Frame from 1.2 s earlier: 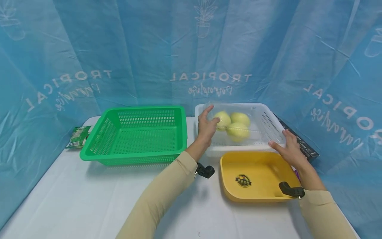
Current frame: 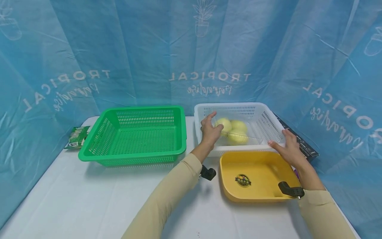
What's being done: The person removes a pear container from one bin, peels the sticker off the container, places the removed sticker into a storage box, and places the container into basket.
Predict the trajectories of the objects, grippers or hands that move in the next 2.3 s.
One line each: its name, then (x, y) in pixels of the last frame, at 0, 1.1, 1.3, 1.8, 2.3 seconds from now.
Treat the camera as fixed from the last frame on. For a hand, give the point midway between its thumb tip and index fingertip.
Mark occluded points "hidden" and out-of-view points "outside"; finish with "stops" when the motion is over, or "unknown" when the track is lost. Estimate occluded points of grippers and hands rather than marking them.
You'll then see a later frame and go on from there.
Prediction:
left hand: (215, 119) (213, 124) stops

